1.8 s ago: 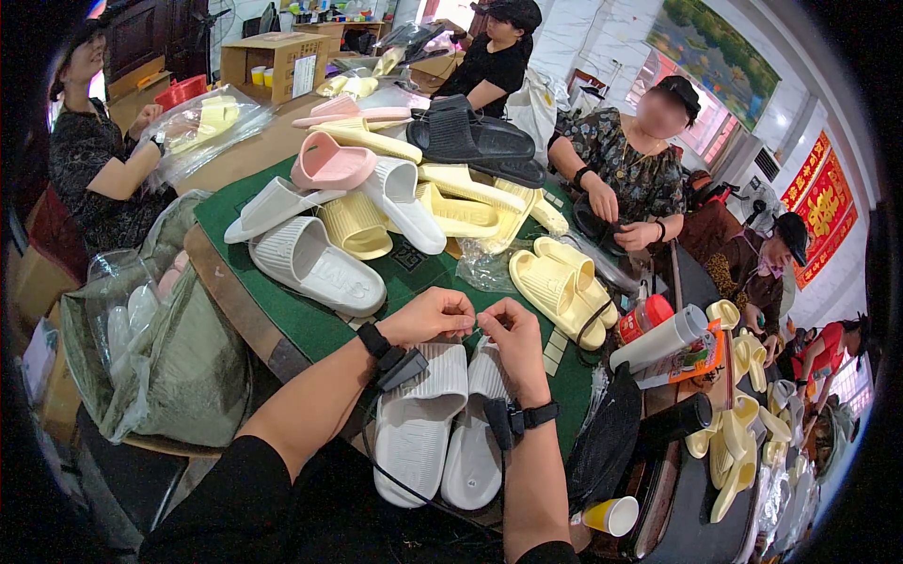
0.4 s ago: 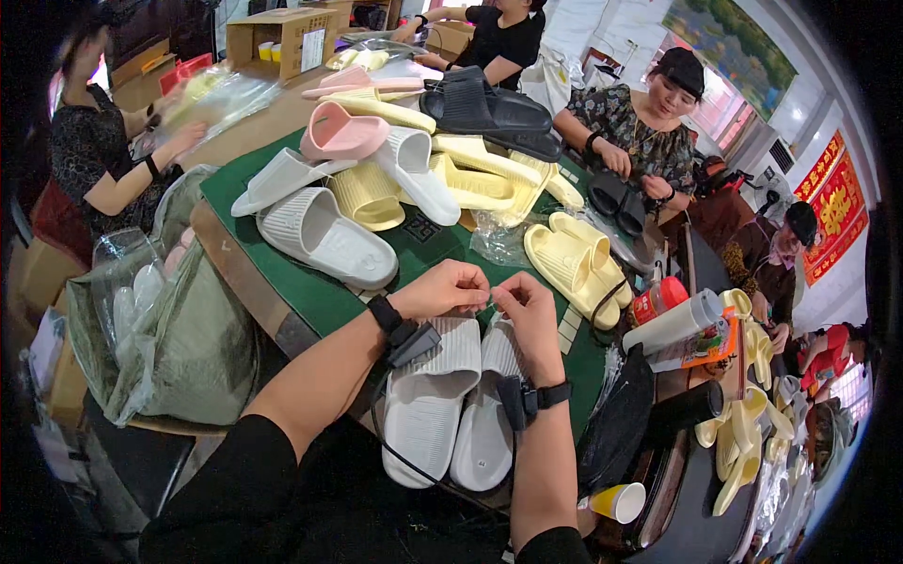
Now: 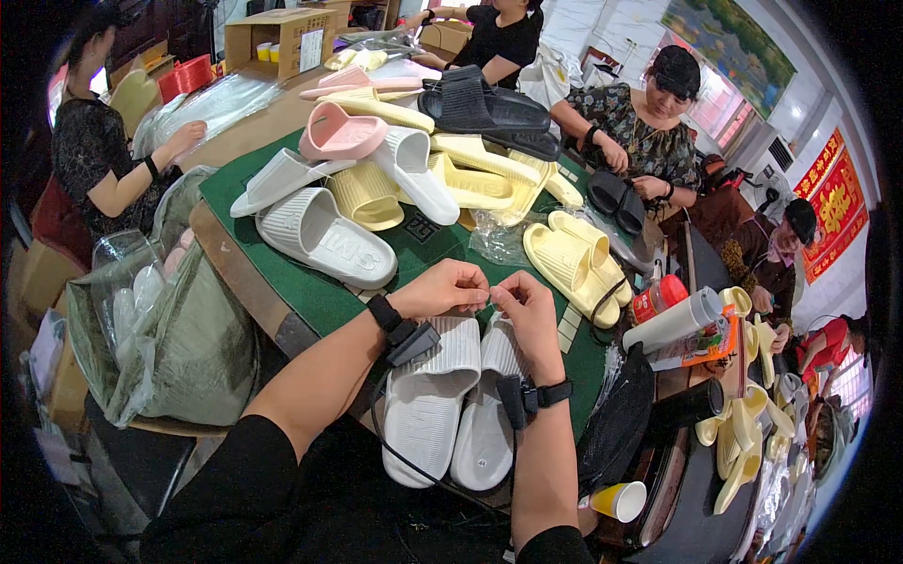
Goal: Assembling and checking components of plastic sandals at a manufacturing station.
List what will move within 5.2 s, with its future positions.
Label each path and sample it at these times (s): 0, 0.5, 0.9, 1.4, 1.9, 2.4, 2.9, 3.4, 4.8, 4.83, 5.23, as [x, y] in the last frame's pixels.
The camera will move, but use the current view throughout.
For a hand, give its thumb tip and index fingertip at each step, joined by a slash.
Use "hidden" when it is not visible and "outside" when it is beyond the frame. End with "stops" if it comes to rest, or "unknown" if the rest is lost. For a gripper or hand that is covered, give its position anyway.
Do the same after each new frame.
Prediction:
left hand: [489, 296]/[485, 300] [488, 295]/[485, 300] [486, 295]/[484, 300] [487, 295]/[483, 300] [487, 295]/[484, 300] [488, 295]/[484, 301] [487, 296]/[483, 301] [487, 297]/[484, 302] [429, 206]/[437, 205] [430, 208]/[438, 208] [490, 374]/[510, 332]

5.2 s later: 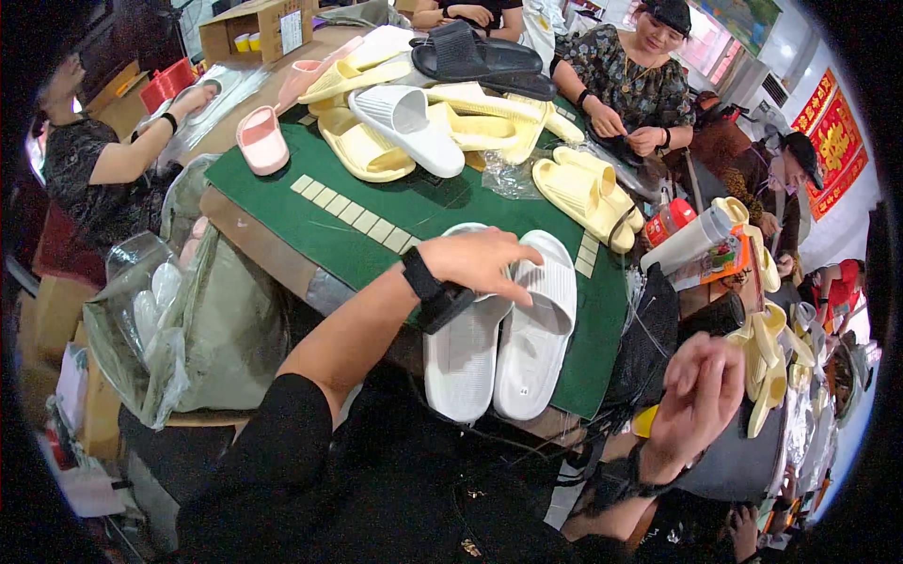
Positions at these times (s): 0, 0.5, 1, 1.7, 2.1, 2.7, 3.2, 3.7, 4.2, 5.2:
pair of light grey slide sandals: [499, 324] [465, 269] [303, 158] stops
pair of pale yellow slide sandals: hidden hidden hidden [769, 387] [769, 387] [769, 387] [783, 349] [763, 348] [770, 332] [555, 243]
left hand: [522, 305]/[535, 263] [478, 242]/[506, 210] [457, 298]/[479, 257] [466, 362]/[482, 347] [461, 349]/[470, 337] [455, 348]/[465, 335] [455, 348]/[466, 335] [457, 347]/[470, 336] [457, 348]/[471, 333] [443, 398]/[461, 377]
right hand: [722, 353]/[701, 356] [612, 409]/[601, 415] [585, 451]/[574, 453] [815, 424]/[808, 417] [782, 361]/[774, 360] [765, 316]/[761, 321] [800, 338]/[794, 341] [773, 317]/[769, 323] [785, 319]/[784, 322] [587, 236]/[583, 242]

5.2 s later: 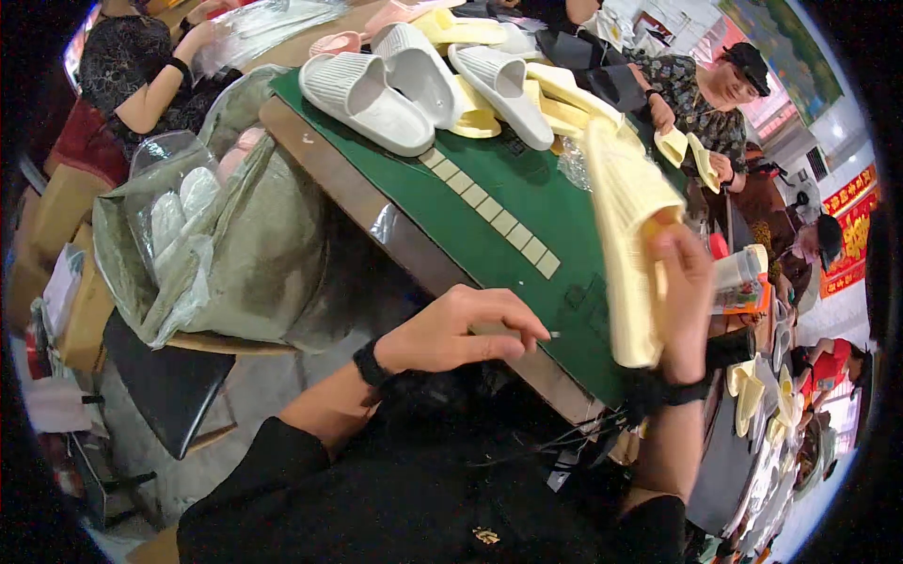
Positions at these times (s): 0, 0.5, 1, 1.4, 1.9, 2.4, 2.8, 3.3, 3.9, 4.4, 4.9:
pair of pale yellow slide sandals: [632, 233] [547, 275] [557, 286] stops
left hand: [521, 355]/[537, 337] [718, 516]/[679, 496] [722, 505]/[709, 497] [603, 458]/[667, 492] [462, 333]/[489, 332] [464, 328]/[485, 327] [455, 328]/[476, 327] [448, 327]/[468, 327] [463, 280]/[474, 274] [513, 191]/[498, 183] [532, 197]/[508, 180]
right hand: [662, 234]/[654, 238] [577, 311]/[579, 310] [601, 379]/[602, 376] [610, 385]/[614, 375] [570, 404]/[577, 393] [595, 413]/[599, 407] [608, 408]/[612, 402] [576, 377]/[581, 373] [573, 312]/[577, 320] [563, 303]/[562, 300] [564, 293]/[564, 294]

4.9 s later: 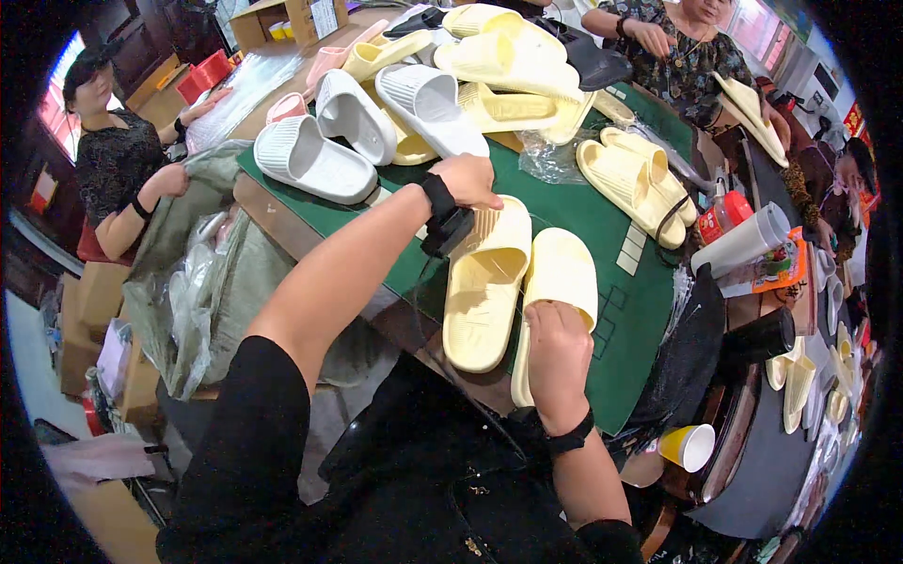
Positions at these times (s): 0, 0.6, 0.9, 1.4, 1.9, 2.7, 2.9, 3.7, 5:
thin clear plastic tag fastener: hidden hidden hidden hidden hidden hidden [537, 212] [548, 216] [562, 213]
left hand: [502, 208]/[477, 195] [505, 194]/[502, 186] [487, 219]/[467, 212] [486, 231]/[478, 222] [526, 216]/[520, 207] [555, 218]/[549, 210] [531, 221]/[524, 218] [540, 198]/[540, 205] [551, 213]/[555, 216]
right hand: [535, 313]/[537, 313] [550, 322]/[553, 319] [551, 323]/[551, 318] [548, 319]/[552, 318] [547, 319]/[550, 318] [590, 236]/[599, 214] [546, 217]/[547, 210] [562, 223]/[560, 214] [573, 214]/[576, 219]

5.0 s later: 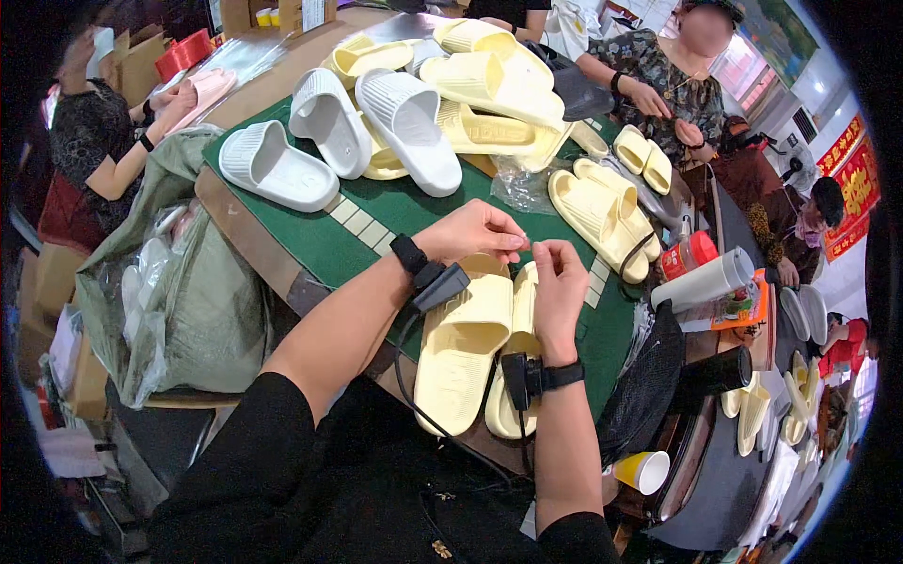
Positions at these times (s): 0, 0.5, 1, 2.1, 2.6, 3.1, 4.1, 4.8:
thin clear plastic tag fastener: [531, 244] [531, 242] [526, 246] [521, 251] [521, 249] [520, 250] [510, 246] [497, 242]
left hand: [520, 243]/[523, 246] [522, 244]/[521, 246] [520, 246]/[519, 250] [518, 248]/[517, 250] [517, 243]/[516, 248] [517, 246]/[514, 250] [505, 250]/[505, 251] [490, 242]/[492, 246]
right hand: [542, 245]/[544, 251] [539, 248]/[539, 249] [531, 252]/[531, 253] [525, 256]/[529, 261] [525, 256]/[532, 245] [525, 255]/[525, 245] [520, 249]/[525, 243] [515, 245]/[521, 245]

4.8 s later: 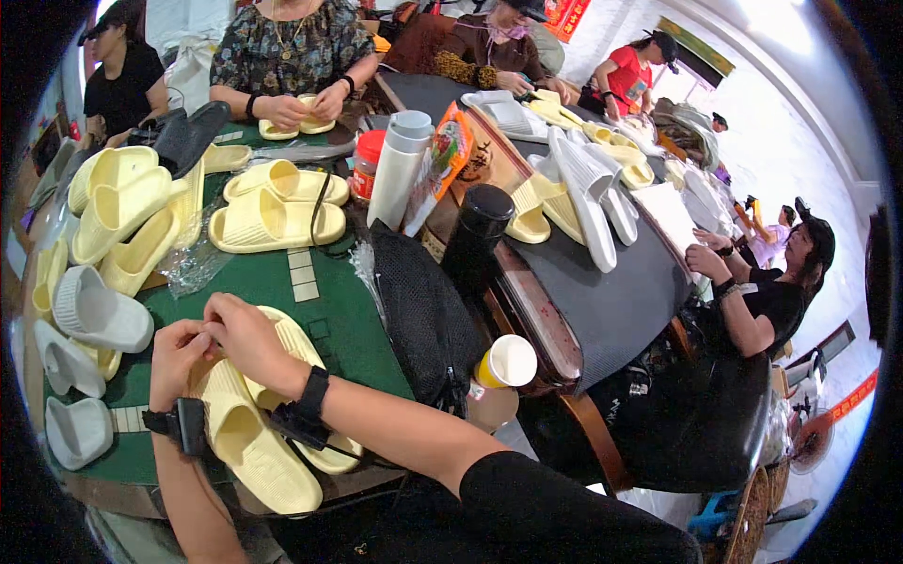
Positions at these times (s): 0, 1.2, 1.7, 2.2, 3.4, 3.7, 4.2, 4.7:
thin clear plastic tag fastener: [207, 333] [228, 319] [226, 324] [236, 306] [240, 309] [239, 305] [238, 309] [235, 317]
left hand: [209, 335]/[214, 335] [224, 329]/[228, 329] [225, 330]/[230, 332] [236, 312]/[240, 316] [239, 318]/[240, 318] [242, 314]/[243, 312] [234, 316]/[239, 317] [236, 324]/[237, 324]
right hand: [213, 325]/[218, 320] [231, 311]/[234, 307] [226, 318]/[228, 316] [239, 309]/[244, 305] [241, 307]/[247, 304] [239, 304]/[246, 304] [239, 306]/[244, 306] [233, 314]/[237, 312]

